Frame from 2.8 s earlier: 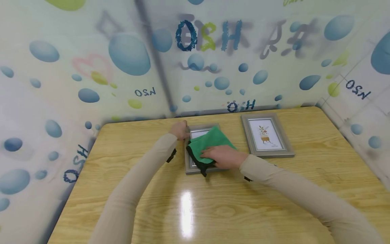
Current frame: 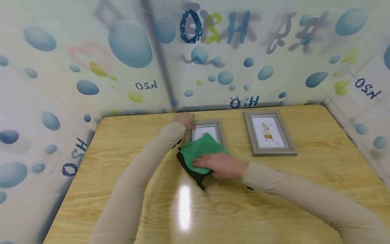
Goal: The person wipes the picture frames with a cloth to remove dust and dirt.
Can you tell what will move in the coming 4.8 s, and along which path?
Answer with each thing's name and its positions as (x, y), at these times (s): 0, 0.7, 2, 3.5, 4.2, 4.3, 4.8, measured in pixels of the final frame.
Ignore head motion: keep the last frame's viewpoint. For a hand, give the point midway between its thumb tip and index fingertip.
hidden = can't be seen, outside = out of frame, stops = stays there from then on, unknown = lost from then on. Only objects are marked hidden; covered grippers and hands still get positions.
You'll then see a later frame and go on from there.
green cloth with black trim: (203, 156) (222, 157) (210, 161) (201, 161) (199, 139) (196, 145) (196, 145)
right hand: (201, 167) (221, 170) (210, 173) (196, 171) (190, 150) (192, 156) (193, 154)

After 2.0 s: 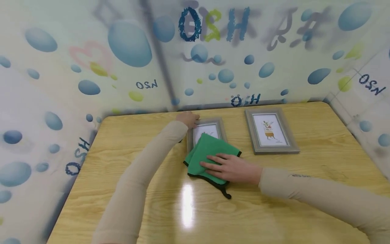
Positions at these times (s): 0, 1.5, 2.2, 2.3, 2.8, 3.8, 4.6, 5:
green cloth with black trim: (211, 159) (202, 159) (199, 138) (197, 144) (196, 144) (190, 157) (190, 155) (188, 147)
right hand: (211, 172) (197, 170) (190, 149) (193, 155) (193, 153) (187, 170) (185, 168) (183, 158)

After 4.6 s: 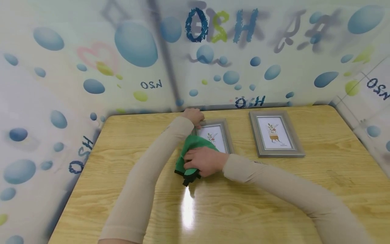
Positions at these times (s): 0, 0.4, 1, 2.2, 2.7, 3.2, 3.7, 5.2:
green cloth with black trim: (194, 156) (192, 148) (194, 159) (214, 124) (199, 139) (196, 121) (197, 131) (196, 119)
left hand: (196, 126) (196, 125) (197, 127) (184, 149) (193, 167) stops
right hand: (189, 169) (187, 158) (189, 171) (215, 116) (194, 148) (189, 129) (193, 138) (190, 129)

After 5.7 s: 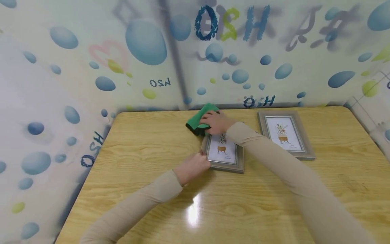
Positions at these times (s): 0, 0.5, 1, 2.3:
green cloth with black trim: (204, 118) (208, 115) (241, 112) hidden
small gray picture frame: (222, 146) (222, 145) (217, 134) hidden
left hand: (201, 164) (201, 163) (198, 154) unknown
right hand: (198, 128) (207, 116) (246, 108) unknown

